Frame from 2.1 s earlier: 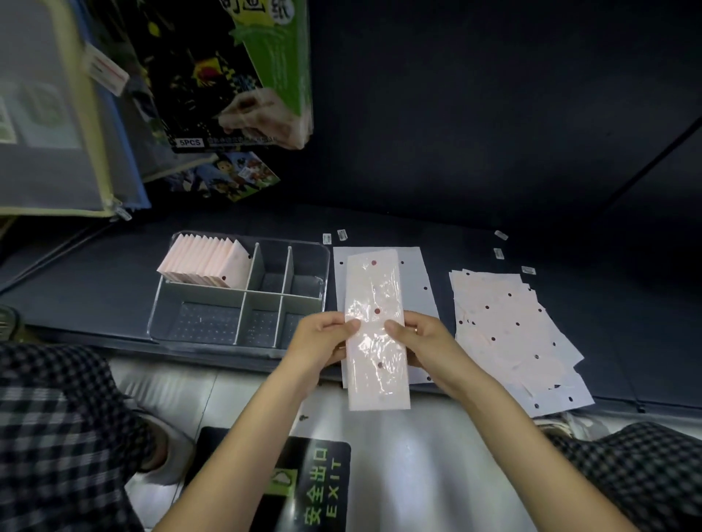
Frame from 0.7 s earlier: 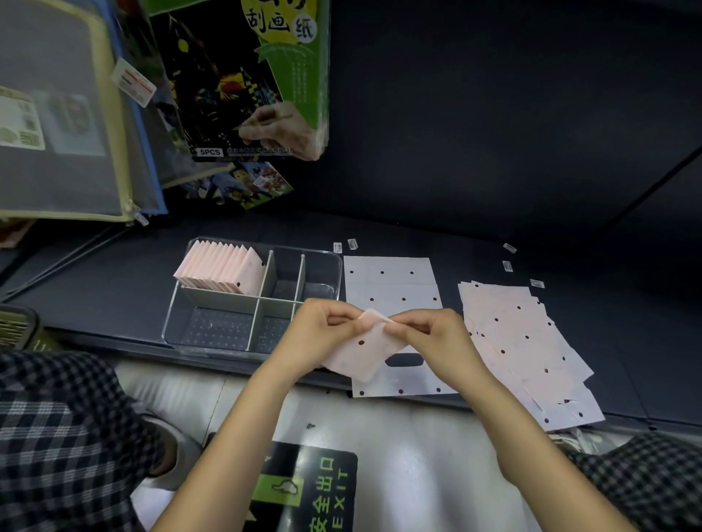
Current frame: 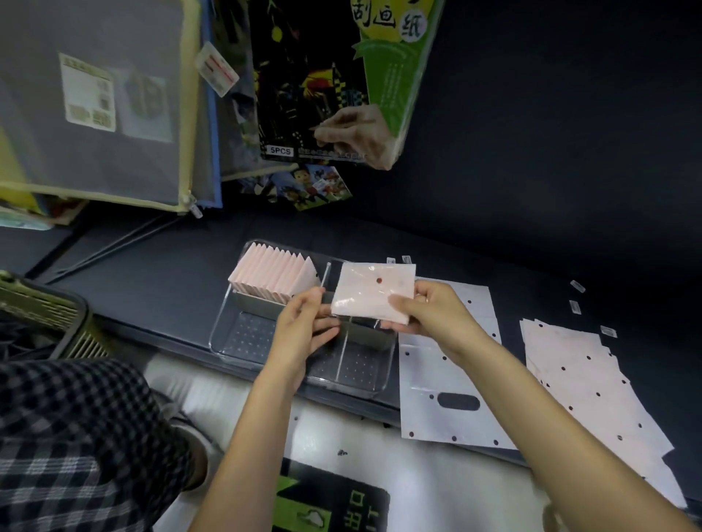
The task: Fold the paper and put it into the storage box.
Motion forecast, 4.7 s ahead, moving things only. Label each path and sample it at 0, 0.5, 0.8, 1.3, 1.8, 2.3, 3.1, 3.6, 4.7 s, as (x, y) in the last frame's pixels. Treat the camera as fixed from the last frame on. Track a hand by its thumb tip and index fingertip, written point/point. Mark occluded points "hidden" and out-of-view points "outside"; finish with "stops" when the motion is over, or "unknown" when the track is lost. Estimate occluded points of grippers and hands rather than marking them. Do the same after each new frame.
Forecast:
pink polka-dot paper bag: (373, 292) (331, 283) (313, 277) (312, 288) (302, 277) (307, 283) stops
pink polka-dot paper bag: (444, 371) (444, 371) (444, 371) (444, 371) (444, 371) (444, 371) (464, 374) (477, 367) (461, 362)
left hand: (319, 290)/(328, 290) (316, 300)/(306, 282) (308, 303)/(304, 285) (321, 308)/(306, 281) (294, 293)/(288, 291) (292, 286)/(287, 293) (408, 382)/(406, 368) (431, 380)/(430, 362) (441, 440)/(442, 388)
right hand: (390, 299)/(385, 293) (343, 289)/(343, 282) (316, 274)/(330, 271) (321, 256)/(319, 276) (305, 261)/(316, 290) (409, 337)/(407, 343) (466, 441)/(459, 440) (460, 329)/(460, 334) (439, 432)/(446, 397)

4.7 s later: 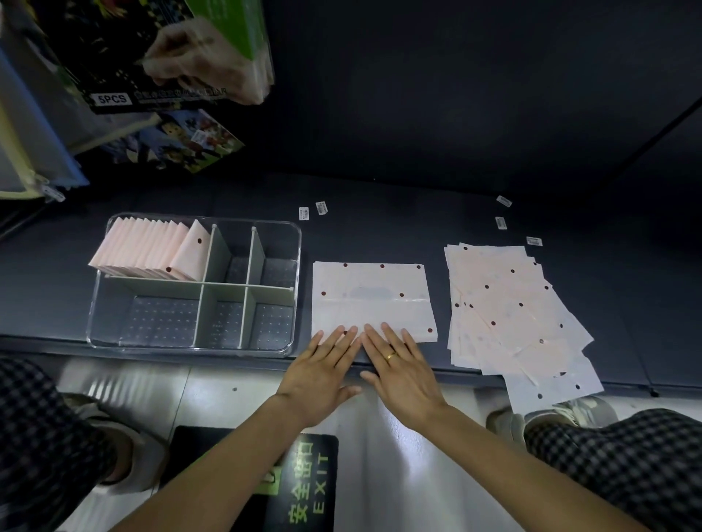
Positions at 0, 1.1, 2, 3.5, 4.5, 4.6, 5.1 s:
pink polka-dot paper bag: (373, 302) (371, 304) (366, 337) (344, 385) (353, 396) stops
left hand: (364, 382)/(361, 332) (344, 385)/(330, 334) (350, 386)/(358, 355) (341, 372)/(347, 369) (291, 340)/(307, 340) (285, 319)/(308, 313) (312, 336)/(332, 361)
right hand: (364, 375)/(369, 339) (393, 348)/(390, 349) (379, 308)/(378, 310) (350, 356)/(340, 367) (384, 346)/(366, 359) (385, 344)/(368, 359) (390, 344)/(367, 366)

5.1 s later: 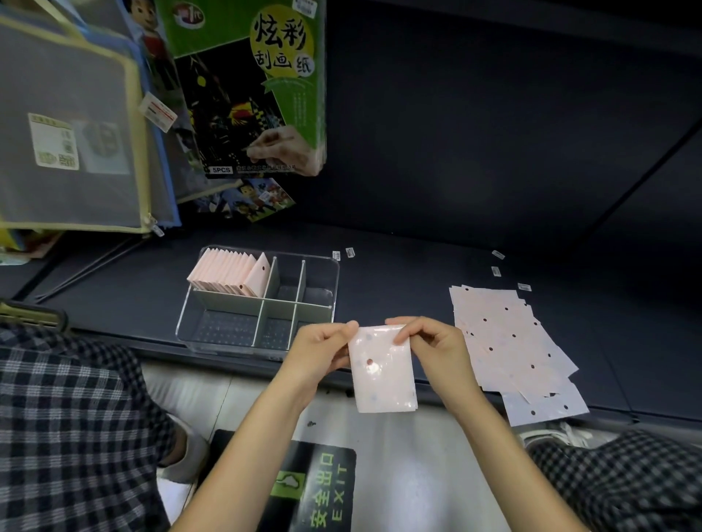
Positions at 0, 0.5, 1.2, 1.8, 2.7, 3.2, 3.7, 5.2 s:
pink polka-dot paper bag: (383, 369) (368, 364) (361, 339) (317, 338) (278, 253) (256, 259) (244, 273) (276, 256)
clear divided storage box: (260, 301) (260, 301) (260, 301) (260, 301) (260, 301) (260, 301) (260, 301) (299, 307)
left hand: (356, 325)/(370, 342) (371, 332)/(379, 334) (347, 350)/(347, 343) (336, 319)/(338, 319) (267, 284)/(269, 275) (269, 299)/(260, 273) (268, 293)/(257, 277) (277, 296)/(228, 261)
right hand: (409, 336)/(394, 343) (386, 338)/(382, 343) (386, 318)/(379, 321) (340, 326)/(333, 329) (301, 259)/(299, 257) (280, 260)/(287, 253) (261, 249)/(275, 263) (275, 269)/(289, 277)

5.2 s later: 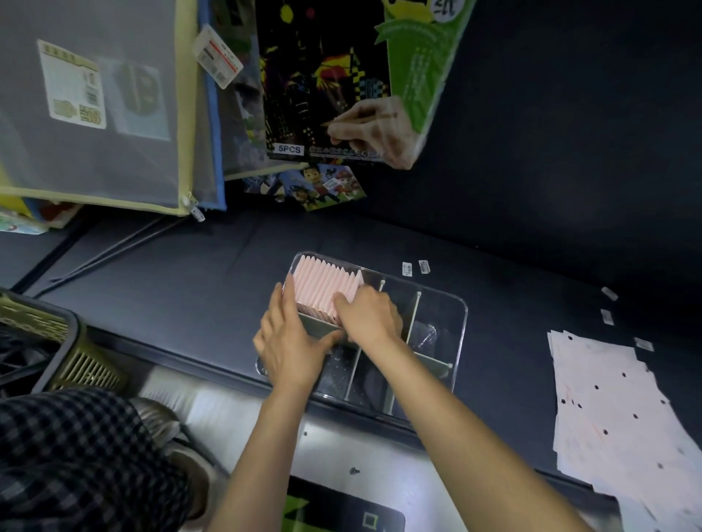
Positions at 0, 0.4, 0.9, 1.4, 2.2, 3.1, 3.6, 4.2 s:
pink polka-dot paper bag: (355, 284) (410, 289) (465, 311) stops
pink polka-dot paper bag: (609, 411) (609, 411) (624, 418) (616, 423) (557, 444) (544, 421) (533, 418) (538, 418)
clear divided storage box: (363, 338) (393, 335) (386, 330) (369, 312) stops
left hand: (342, 327)/(285, 274) (389, 334)/(332, 280) (514, 395)/(483, 340) (530, 457)/(511, 391) (488, 502)/(528, 469) (543, 494)/(546, 446) (531, 525)/(523, 457) (531, 499)/(536, 443)
right hand: (343, 291)/(356, 299) (395, 295)/(392, 297) (610, 436)/(619, 405) (620, 450)/(610, 443) outside/(577, 452) (569, 404)/(597, 425) (564, 401)/(576, 419) (568, 402)/(587, 420)

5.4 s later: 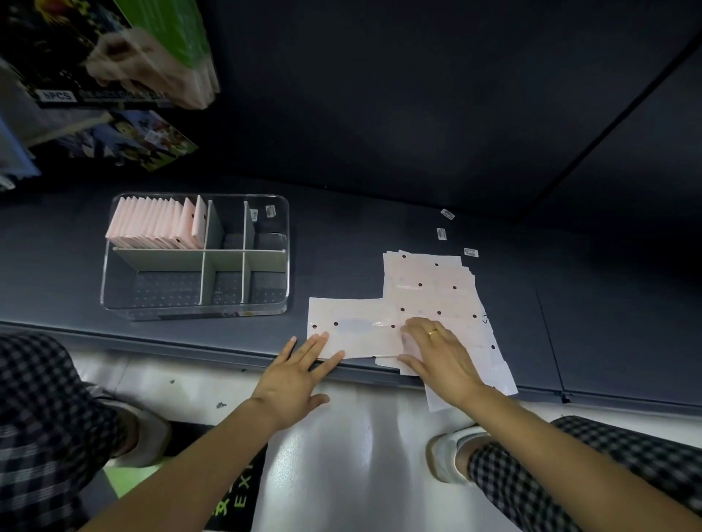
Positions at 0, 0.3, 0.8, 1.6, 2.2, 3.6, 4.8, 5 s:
pink polka-dot paper bag: (360, 327) (355, 326) (353, 324) (349, 324) (360, 295) (347, 350) (335, 337) (339, 334)
left hand: (333, 388)/(344, 344) (340, 373)/(345, 340) (318, 334)/(311, 331) (363, 367)/(348, 321) (343, 303)/(339, 314) (312, 312)/(322, 308) (330, 322)/(330, 326) (325, 329)/(326, 331)
right hand: (402, 358)/(405, 331) (405, 376)/(391, 350) (384, 340)/(386, 334) (384, 311)/(398, 322) (397, 271)/(397, 272) (363, 313)/(350, 313) (358, 303)/(351, 313) (363, 299)/(355, 306)

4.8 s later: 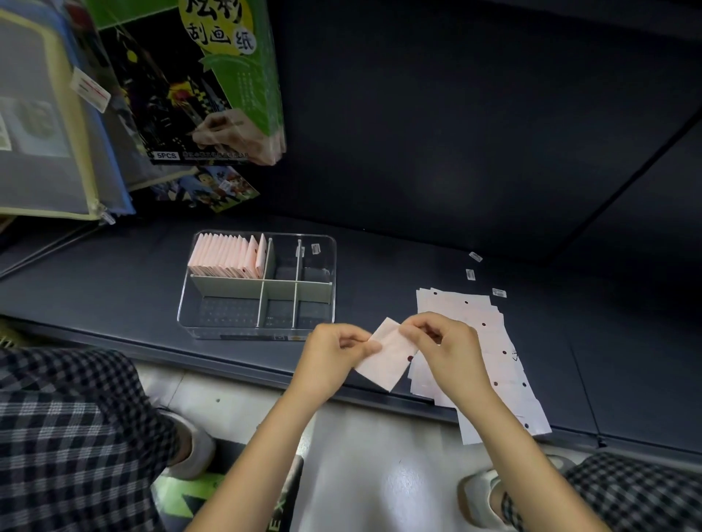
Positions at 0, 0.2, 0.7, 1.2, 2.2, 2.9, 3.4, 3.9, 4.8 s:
pink polka-dot paper bag: (387, 354) (391, 354) (365, 347) (296, 315) (267, 308) (271, 309) (278, 307) stops
pink polka-dot paper bag: (483, 338) (483, 338) (483, 338) (483, 338) (483, 338) (462, 348) (425, 351) (394, 377) (385, 373)
left hand: (379, 345)/(380, 346) (374, 351)/(375, 353) (344, 352)/(349, 346) (280, 328)/(281, 320) (251, 313)/(263, 313) (263, 323)/(266, 315) (284, 330)/(280, 317) (354, 391)/(366, 393) (384, 428)/(387, 396)
right hand: (403, 328)/(400, 336) (408, 325)/(403, 330) (379, 322)/(374, 330) (302, 325)/(302, 333) (275, 324)/(274, 319) (440, 399)/(439, 393) (398, 373)/(393, 375) (373, 385)/(373, 378) (414, 368)/(439, 377)

